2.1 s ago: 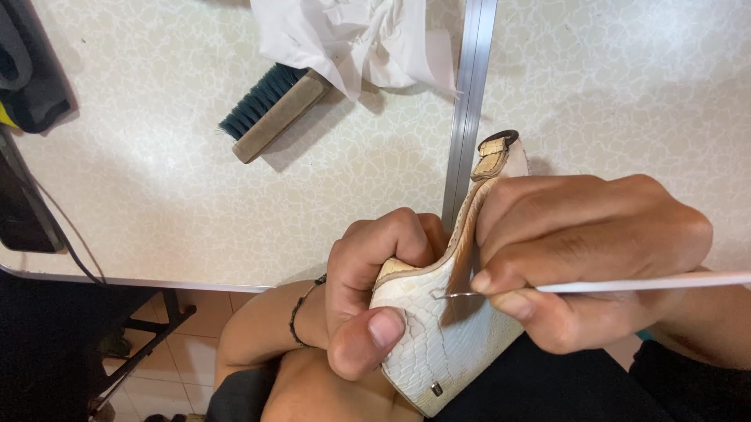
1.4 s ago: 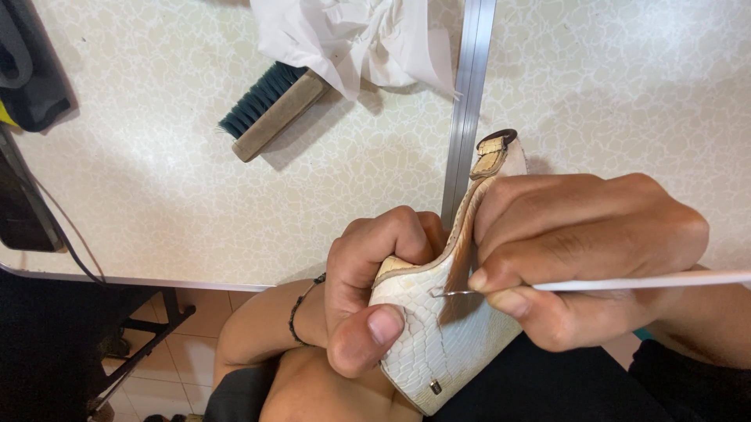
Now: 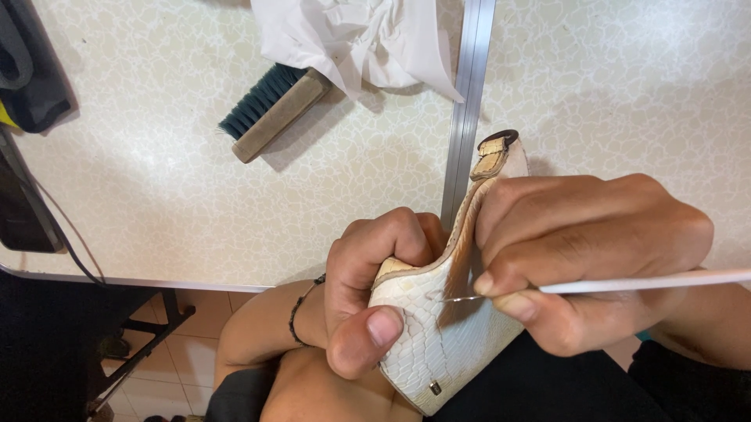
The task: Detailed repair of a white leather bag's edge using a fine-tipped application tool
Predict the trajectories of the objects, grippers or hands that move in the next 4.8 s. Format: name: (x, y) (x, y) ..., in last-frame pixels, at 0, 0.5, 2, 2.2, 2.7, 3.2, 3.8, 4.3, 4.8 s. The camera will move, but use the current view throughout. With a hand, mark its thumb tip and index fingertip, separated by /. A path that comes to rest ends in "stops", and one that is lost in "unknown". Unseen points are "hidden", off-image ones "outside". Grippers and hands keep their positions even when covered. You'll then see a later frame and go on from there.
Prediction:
white-handled metal pick tool: (610, 285) (611, 287) (615, 287) (614, 296) (613, 297) (615, 296) (609, 311) stops
right hand: (491, 289)/(481, 287) (489, 287)/(481, 289) (492, 285)/(481, 285) (490, 291)/(481, 293) (489, 290)/(481, 292) (495, 298)/(480, 294) (491, 315)/(477, 307) (495, 318)/(479, 313) (493, 312)/(479, 307)

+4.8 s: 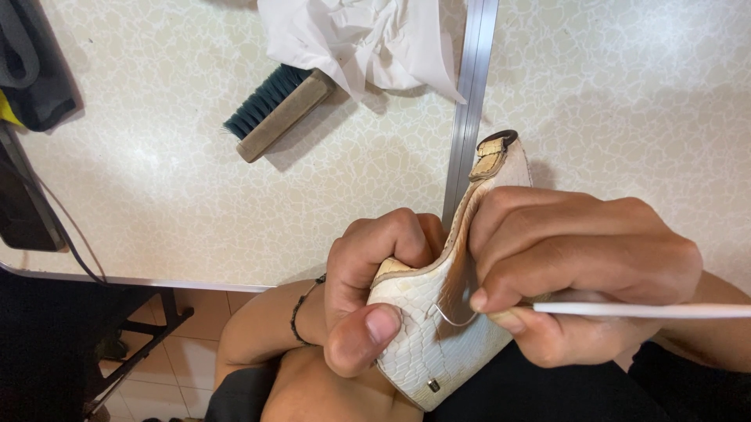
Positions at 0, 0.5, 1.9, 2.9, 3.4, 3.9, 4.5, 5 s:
white textured leather bag: (452, 300) (450, 300) (446, 299) (447, 298) (454, 290) (445, 287) (437, 290) (437, 292)
white-handled metal pick tool: (608, 309) (604, 337) (600, 356) (602, 356) (629, 290) (607, 255) (598, 301) (599, 296)
left hand: (394, 315)/(403, 288) (394, 313)/(403, 287) (389, 315)/(399, 288) (390, 315)/(399, 285) (385, 288)/(399, 276) (372, 280)/(392, 269) (368, 288)/(384, 272) (365, 289)/(386, 273)
right hand: (496, 309)/(483, 304) (476, 316)/(467, 303) (476, 324)/(463, 309) (476, 321)/(463, 306) (501, 260)/(495, 270) (502, 275)/(514, 264) (481, 315)/(536, 314) (484, 298)/(548, 310)

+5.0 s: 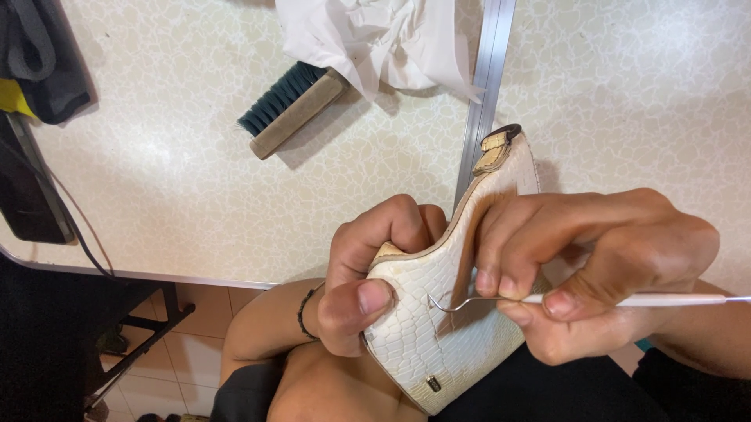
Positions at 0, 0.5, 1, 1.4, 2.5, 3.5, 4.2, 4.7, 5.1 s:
right hand: (498, 299)/(565, 313) (500, 294)/(565, 314) (503, 302)/(567, 313) (498, 308)/(562, 312) (504, 305)/(571, 312) (503, 313)/(570, 315) (505, 309)/(564, 316) (505, 306)/(566, 316) (523, 317)/(558, 312)

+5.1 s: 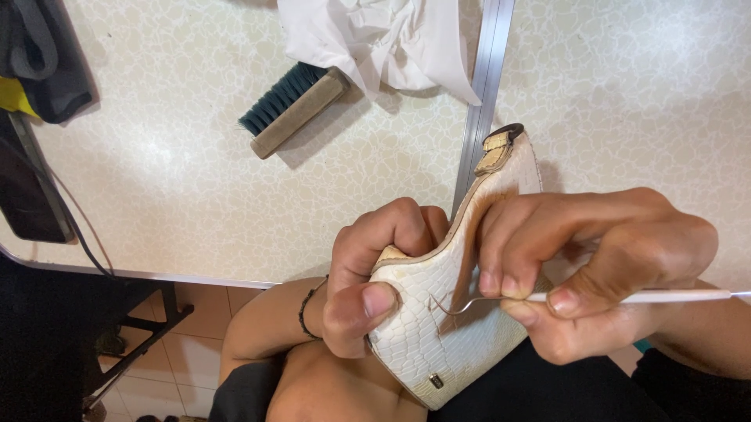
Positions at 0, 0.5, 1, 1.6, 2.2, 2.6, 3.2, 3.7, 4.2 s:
right hand: (520, 313)/(555, 308) (505, 309)/(562, 312) (513, 316)/(562, 309) (519, 303)/(558, 304) (517, 300)/(555, 302) (516, 299)/(556, 300) (513, 296)/(558, 296) (512, 300)/(556, 293) (513, 312)/(568, 308)

